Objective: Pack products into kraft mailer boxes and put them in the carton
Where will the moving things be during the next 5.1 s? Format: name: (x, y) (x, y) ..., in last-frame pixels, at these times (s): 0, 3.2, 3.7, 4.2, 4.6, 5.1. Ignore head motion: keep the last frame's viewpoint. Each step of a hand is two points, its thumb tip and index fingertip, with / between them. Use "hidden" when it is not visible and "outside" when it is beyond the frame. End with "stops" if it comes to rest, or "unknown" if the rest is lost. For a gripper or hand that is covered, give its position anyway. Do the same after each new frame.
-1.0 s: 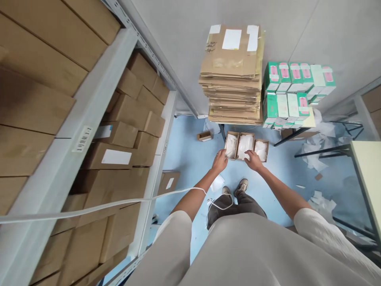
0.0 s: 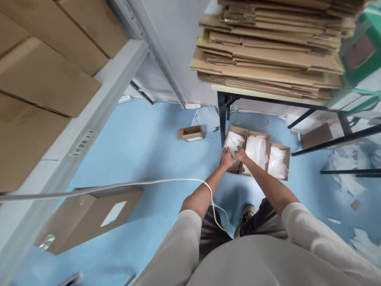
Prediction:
bunch of white packets: (234, 145) (371, 142) hidden hidden hidden hidden

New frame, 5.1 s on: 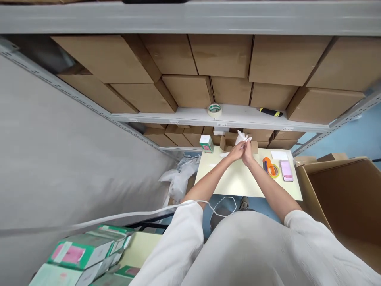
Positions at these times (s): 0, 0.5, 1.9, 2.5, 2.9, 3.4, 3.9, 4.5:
bunch of white packets: (242, 138) (236, 142) (228, 147) (229, 149) (238, 146) (230, 147) stops
single white packet: (224, 155) hidden (222, 168) (221, 154) hidden hidden hidden hidden
left hand: (244, 148)/(249, 141) (237, 145)/(240, 142) (213, 167)/(215, 166) (211, 152)/(213, 153) (231, 145)/(233, 144) (218, 145)/(221, 144) (208, 147)/(210, 136) (206, 149)/(208, 140)
right hand: (249, 138)/(238, 139) (241, 138)/(239, 141) (223, 152)/(223, 153) (230, 147)/(231, 148) (246, 149)/(243, 148) (235, 146)/(232, 146) (233, 148)/(230, 148) (228, 150)/(226, 150)

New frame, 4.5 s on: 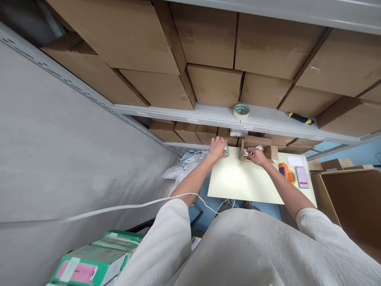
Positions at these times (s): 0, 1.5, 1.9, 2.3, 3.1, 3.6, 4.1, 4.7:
green and white product box: (223, 149) (258, 151) (259, 152) (259, 152) hidden hidden hidden hidden
kraft mailer box with white label: (257, 149) (257, 149) (257, 151) (258, 151) (257, 152) (257, 152) (258, 159) (265, 164)
left hand: (226, 152)/(228, 142) (244, 153)/(249, 146) (243, 149)/(243, 140) (243, 154)/(245, 143) (247, 151)/(244, 135) (246, 151)/(246, 145) (248, 160)/(249, 152) (253, 164)/(253, 157)
right hand: (249, 154)/(246, 154) (267, 157)/(264, 148) (274, 155)/(271, 150) (276, 152)/(274, 147) (269, 148)/(271, 140) (268, 148)/(268, 149) (269, 160)/(269, 158) (282, 173)/(284, 172)

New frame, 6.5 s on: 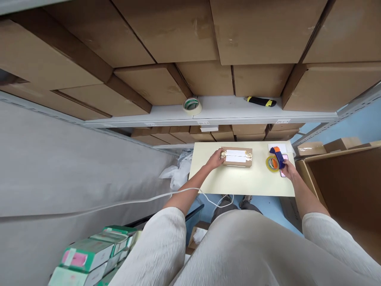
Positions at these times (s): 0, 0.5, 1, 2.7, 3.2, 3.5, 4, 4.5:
orange and blue tape dispenser: (275, 159) (262, 156) (223, 159) (219, 159) (227, 159) (228, 158) stops
left hand: (224, 159)/(224, 151) (224, 159)/(225, 152) (224, 159)/(225, 152) (223, 152)/(218, 145) unknown
right hand: (282, 161)/(285, 162) (272, 156)/(275, 152) (243, 154)/(245, 148) (241, 164)/(240, 155) (252, 161)/(249, 154) stops

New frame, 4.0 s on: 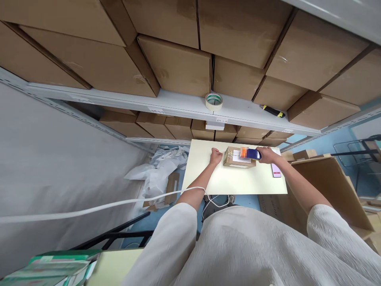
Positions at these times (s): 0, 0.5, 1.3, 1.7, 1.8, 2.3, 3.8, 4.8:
orange and blue tape dispenser: (249, 154) (250, 154) (250, 155) (251, 156) (258, 158) (272, 161) hidden (264, 170)
right hand: (261, 161)/(257, 155) (261, 160)/(256, 154) (258, 160)/(255, 153) (261, 161)/(258, 155) (267, 162)/(263, 157) (280, 165)/(277, 160) unknown

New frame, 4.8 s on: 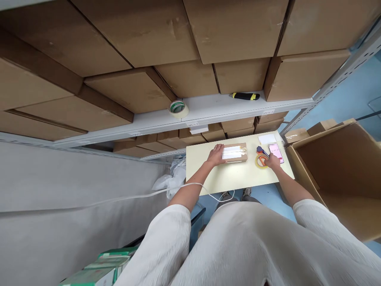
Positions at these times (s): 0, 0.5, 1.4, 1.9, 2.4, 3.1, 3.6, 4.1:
left hand: (227, 163)/(225, 144) (227, 163)/(227, 147) (232, 166)/(234, 151) (255, 158)/(257, 147) (267, 147)/(268, 141) (266, 146)/(268, 141) (267, 142)/(267, 137) (267, 137)/(267, 133)
right hand: (267, 161)/(269, 157) (244, 156)/(244, 148) (247, 161)/(252, 153) (274, 151)/(274, 146) (280, 139)/(279, 137) (277, 139)/(275, 137) (276, 135)/(273, 133) (270, 134)/(269, 134)

